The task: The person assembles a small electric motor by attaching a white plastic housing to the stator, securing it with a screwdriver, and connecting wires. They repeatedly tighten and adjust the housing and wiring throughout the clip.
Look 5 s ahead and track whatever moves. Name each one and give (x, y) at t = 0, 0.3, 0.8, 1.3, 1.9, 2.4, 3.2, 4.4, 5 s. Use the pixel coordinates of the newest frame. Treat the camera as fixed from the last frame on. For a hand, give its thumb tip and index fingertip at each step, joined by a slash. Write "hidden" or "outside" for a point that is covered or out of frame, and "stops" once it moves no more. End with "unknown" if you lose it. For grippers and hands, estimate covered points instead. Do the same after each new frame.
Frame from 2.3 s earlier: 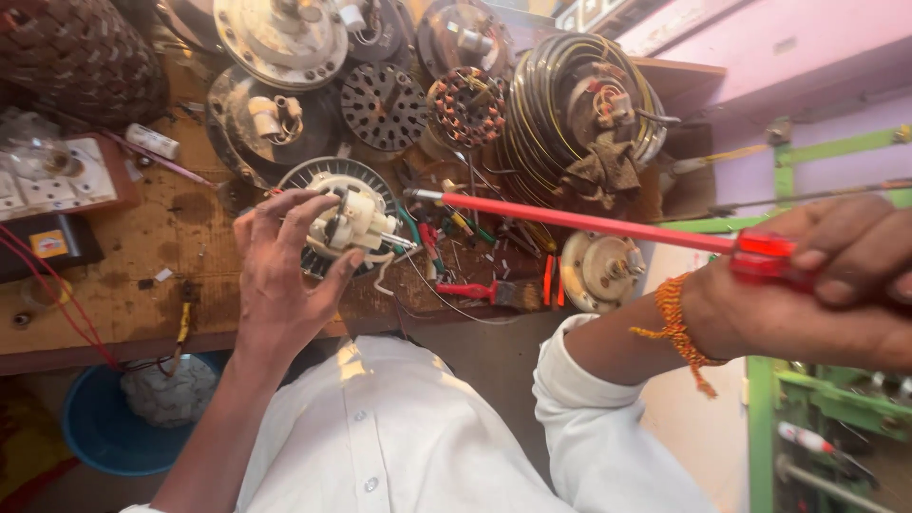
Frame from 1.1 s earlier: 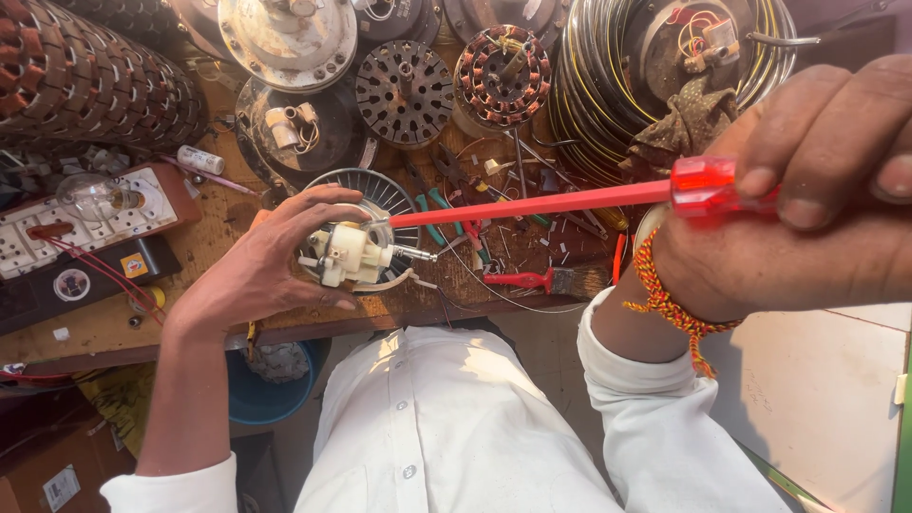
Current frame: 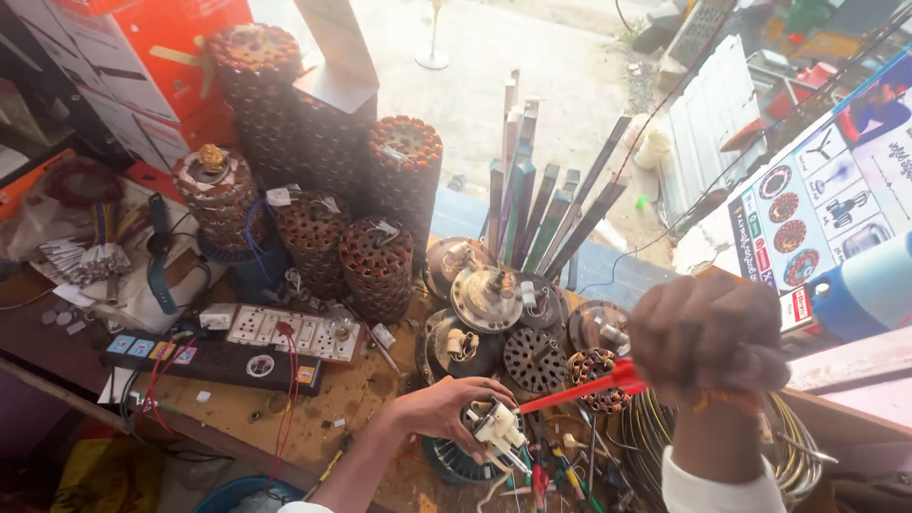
long red screwdriver: (596, 385) (589, 384) (598, 380) (726, 400) (708, 430) (700, 430) (633, 420) outside outside
small motor with white plastic housing and wires: (493, 429) (504, 428) (500, 435) (515, 424) (527, 438) (526, 443) (522, 440) (546, 414) (566, 436)
left hand: (480, 463)/(513, 410) (492, 466)/(522, 412) (488, 468)/(518, 411) (507, 459)/(513, 389) (507, 433)/(513, 416) (507, 434)/(516, 425) (514, 503)/(523, 394) (532, 484)/(544, 384) (535, 440)/(579, 419)
right hand: (747, 357)/(714, 383) (777, 349)/(724, 369) (759, 320)/(671, 307) outside outside outside (707, 414)/(700, 400) outside outside

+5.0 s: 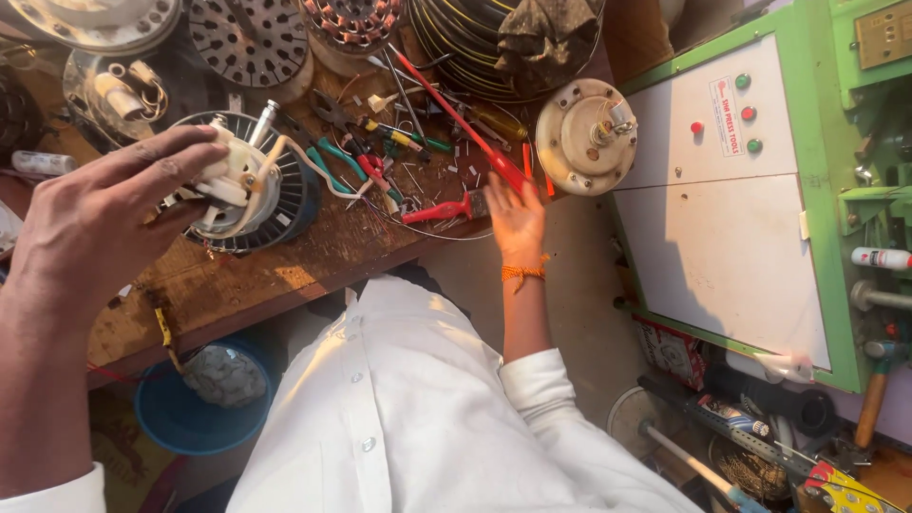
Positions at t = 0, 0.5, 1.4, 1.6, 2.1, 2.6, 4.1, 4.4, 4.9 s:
long red screwdriver: (463, 125) (416, 118) stops
red-handled paintbrush: (453, 209) (453, 209) (458, 178) (331, 136) (232, 186) (321, 223) (315, 307) (468, 282) (542, 202)
small motor with white plastic housing and wires: (228, 178) (188, 189) (169, 181) (160, 187) (127, 177) (125, 164) (153, 184) (144, 178) (142, 204)
left hand: (197, 213)/(216, 146) (225, 245)/(138, 173) (194, 251)/(105, 122) (171, 254)/(93, 133) (149, 228)/(47, 132) (136, 227)/(37, 122) (118, 232)/(100, 130) (153, 202)/(61, 157) (94, 219)/(73, 148)
right hand: (531, 184)/(518, 173) (472, 197)/(476, 175) (476, 166)/(471, 155) (333, 125)/(350, 100) (226, 174)/(228, 147) (339, 217)/(328, 189) (356, 293)/(353, 251) (498, 269)/(497, 236) (564, 189)/(554, 168)

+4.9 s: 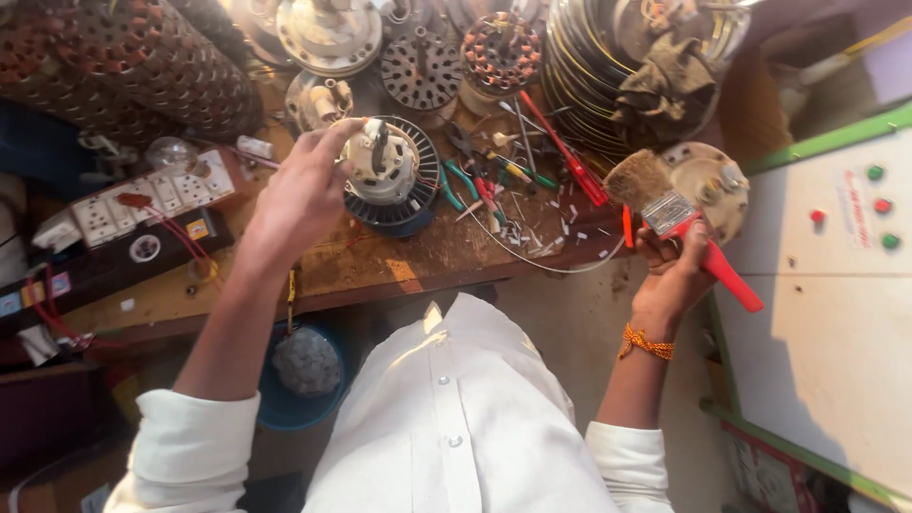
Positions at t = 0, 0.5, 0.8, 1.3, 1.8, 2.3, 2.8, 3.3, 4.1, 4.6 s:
red-handled paintbrush: (681, 228) (633, 201) (631, 190) (466, 136) (600, 189) (560, 204) stops
small motor with white plastic housing and wires: (378, 161) (397, 164) (388, 166) stops
left hand: (357, 159)/(362, 111) (367, 174)/(423, 165) (355, 149)/(371, 128) (401, 207)/(379, 137) (382, 219)/(317, 170) (330, 266)/(326, 259) (327, 229)/(316, 215) (285, 214)/(286, 208) (352, 189)/(360, 184) (358, 191)/(342, 218)
right hand: (700, 225)/(690, 209) (647, 192)/(635, 181) (646, 182)/(632, 171) (485, 109)/(471, 90) (614, 179)/(600, 176) (562, 219)/(550, 213) (526, 283)/(519, 274) (476, 285)/(464, 278) (360, 211)/(359, 193) (358, 221)/(360, 205)

